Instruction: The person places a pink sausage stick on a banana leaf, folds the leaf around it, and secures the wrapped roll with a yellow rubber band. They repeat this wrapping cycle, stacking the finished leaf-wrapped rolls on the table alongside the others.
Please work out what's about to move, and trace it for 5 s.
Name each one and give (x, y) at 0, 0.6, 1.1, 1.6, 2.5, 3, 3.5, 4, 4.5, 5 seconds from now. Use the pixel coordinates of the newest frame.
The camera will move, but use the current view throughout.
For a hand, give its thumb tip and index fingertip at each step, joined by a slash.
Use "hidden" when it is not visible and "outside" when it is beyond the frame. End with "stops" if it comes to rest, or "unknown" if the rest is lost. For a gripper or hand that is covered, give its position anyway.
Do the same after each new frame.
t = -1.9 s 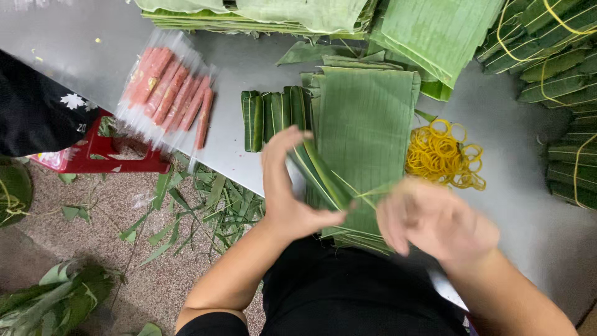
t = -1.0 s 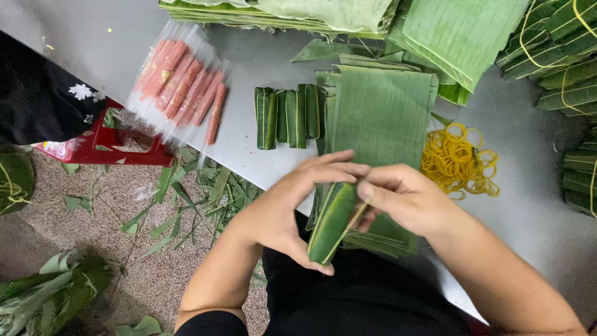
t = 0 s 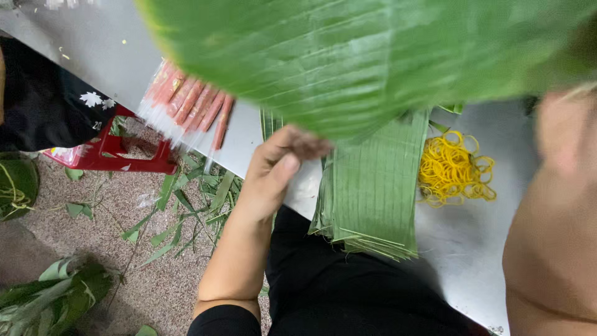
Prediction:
large banana leaf: (364, 56) (415, 83) (354, 99) (423, 49) (366, 36) stops
torn banana leaf piece: hidden hidden hidden (111, 126) (370, 142) (354, 228) (373, 244) (359, 222) (382, 164) (380, 168)
pink sausage stick: (223, 121) (223, 121) (223, 121) (223, 121) (223, 121) (223, 121) (223, 121) (223, 121) (224, 116) (287, 179)
left hand: (294, 162)/(313, 123) (238, 144)/(234, 129) (268, 136)/(292, 121) (155, 129)/(162, 145) (340, 183)/(352, 170) (369, 204)/(380, 196) (378, 219)/(366, 215) (309, 181)/(293, 195) (220, 139)/(208, 131) (290, 191)/(289, 163)
right hand: (530, 18)/outside (415, 146)/(422, 130) (354, 184)/(356, 174) (461, 105)/(459, 108) (376, 122)/(357, 111) (371, 230)/(381, 184) (387, 217)/(387, 212) (426, 219)/(426, 225) (371, 212)/(353, 190) (362, 214)/(361, 186)

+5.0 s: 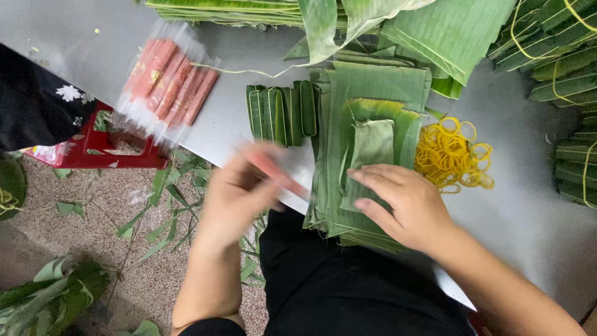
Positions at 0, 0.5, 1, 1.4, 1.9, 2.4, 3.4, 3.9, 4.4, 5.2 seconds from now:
torn banana leaf piece: (375, 157) (370, 160) (370, 160) (365, 157) (363, 142) (354, 143) (356, 177) (373, 159) hidden hidden
pink sausage stick: (277, 174) (365, 187) (363, 182) hidden hidden hidden hidden hidden hidden hidden
banana leaf wrapper sheet: (381, 82) (381, 82) (381, 82) (381, 82) (381, 82) (381, 82) (371, 132) (368, 130) (369, 125) (366, 111)
left hand: (283, 183)/(281, 155) (337, 182)/(327, 191) (352, 208)/(355, 189) (355, 198)/(356, 180) (353, 175)/(349, 156) (350, 235)/(362, 210) (345, 228)/(361, 207) (364, 174)/(356, 163) (365, 170)/(358, 158) (360, 154)/(363, 130)
right hand: (357, 204)/(355, 175) (390, 196)/(400, 205) (376, 213)/(372, 184) (377, 197)/(379, 179) (377, 172)/(376, 155) (371, 165)/(364, 138) (385, 248)/(368, 175) (379, 185)/(383, 161) (375, 175)/(378, 157) (378, 148)/(377, 119)

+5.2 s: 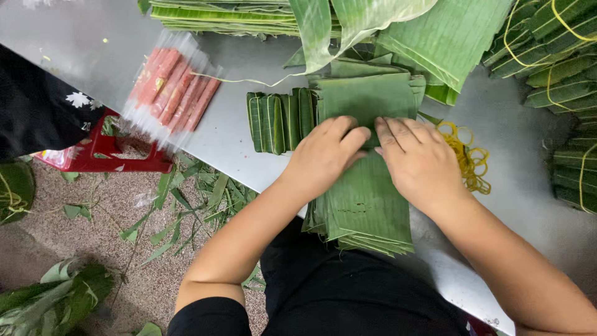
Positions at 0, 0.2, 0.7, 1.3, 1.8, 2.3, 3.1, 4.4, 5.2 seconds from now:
banana leaf wrapper sheet: (366, 117) (365, 129) (359, 147) (363, 191) (374, 201) (380, 239) (380, 225) (376, 218) (360, 195)
yellow rubber band: hidden hidden hidden hidden hidden hidden hidden (448, 156) (358, 195)
left hand: (361, 159)/(363, 135) (360, 160)/(356, 135) (367, 163)/(358, 124) (368, 203)/(364, 183) (361, 245)/(361, 158) (368, 244)/(391, 186) (374, 274)/(378, 178) (375, 263)/(363, 178) (352, 241)/(355, 151)
right hand: (379, 152)/(377, 125) (390, 164)/(374, 139) (377, 162)/(378, 122) (369, 233)/(361, 191) (378, 247)/(378, 186) (374, 248)/(362, 226) (408, 203)/(399, 179) (450, 153)/(453, 149) (368, 243)/(377, 244)

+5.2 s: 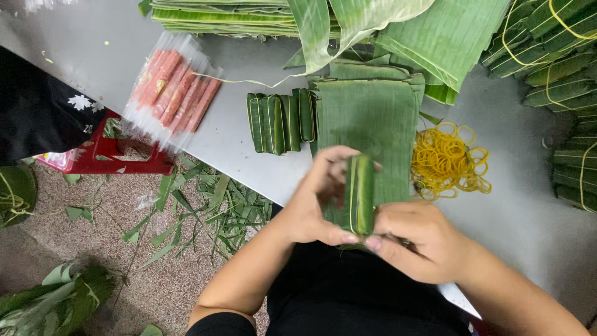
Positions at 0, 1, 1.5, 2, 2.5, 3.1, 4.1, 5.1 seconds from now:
large banana leaf: (354, 22) (354, 22) (354, 22) (366, 45) (343, 90) (508, 82) hidden hidden
banana leaf wrapper sheet: (360, 195) (364, 183) (343, 225) (239, 126) (208, 124) stops
yellow rubber band: (358, 196) (379, 200) (332, 222) hidden hidden hidden hidden hidden
torn banana leaf piece: hidden hidden hidden hidden hidden (69, 159) (253, 121) (98, 192)
left hand: (353, 241)/(356, 152) (375, 224)/(351, 145) (335, 265)/(356, 177) (308, 142)/(300, 107) (308, 132)/(311, 116) (131, 114)/(126, 108) (214, 133)/(224, 106) (65, 177)/(60, 145)
right hand: (369, 243)/(378, 245) (379, 225)/(362, 185) (379, 171)/(357, 176) (375, 99)/(369, 111) (401, 135)/(393, 121) (565, 67)/(539, 72) (579, 116)/(543, 154) (335, 208)/(335, 198)

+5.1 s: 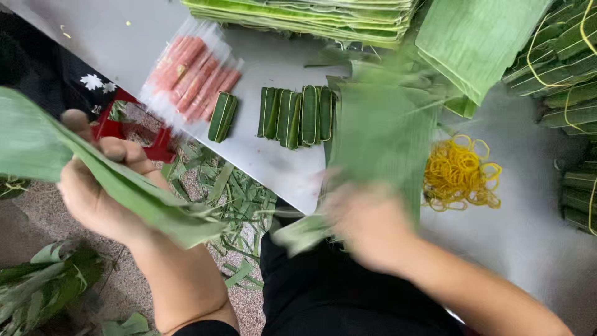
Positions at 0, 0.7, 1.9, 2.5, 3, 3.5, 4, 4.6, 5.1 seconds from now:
torn banana leaf piece: (103, 173) (344, 221) (375, 161) (374, 163) (374, 163) (374, 164) (371, 168) (365, 173) (363, 157)
pink sausage stick: hidden hidden (181, 54) (345, 195) (371, 202) (373, 196) hidden hidden hidden
banana leaf wrapper sheet: (382, 149) (382, 149) (382, 149) (382, 149) (382, 149) (382, 149) (382, 149) (383, 125) (380, 148)
left hand: (72, 155)/(69, 122) (357, 189)/(366, 189) (185, 59)/(170, 46) (340, 199)/(343, 186) (341, 193)/(330, 203) (359, 229)/(364, 199) (364, 210)/(361, 193) (349, 241)/(361, 225) (370, 191)/(367, 177)
right hand: (337, 211)/(338, 201) (364, 234)/(369, 197) (368, 215)/(354, 198) (382, 217)/(375, 187) (401, 207)/(403, 215) (388, 229)/(385, 201) (385, 211)/(387, 193) (388, 213)/(382, 196) (401, 194)/(408, 173)

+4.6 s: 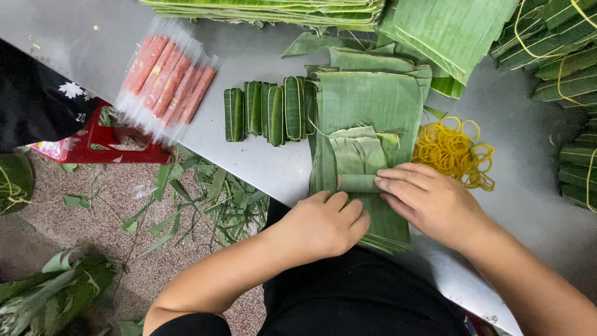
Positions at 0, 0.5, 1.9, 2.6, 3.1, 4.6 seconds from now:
torn banana leaf piece: (359, 161) (356, 144) hidden hidden hidden hidden
banana leaf wrapper sheet: (368, 112) (369, 135) (366, 131) (356, 160) (358, 194) (368, 218)
left hand: (347, 230)/(359, 213) (366, 177)/(362, 164) (356, 166)/(354, 140) (363, 174)/(350, 132) (360, 206)/(359, 189) (361, 226)/(389, 190)
right hand: (386, 199)/(378, 183) (398, 179)/(404, 156) (375, 162)/(375, 138) (381, 167)/(379, 140) (372, 240)/(369, 191) (361, 244)/(358, 214)

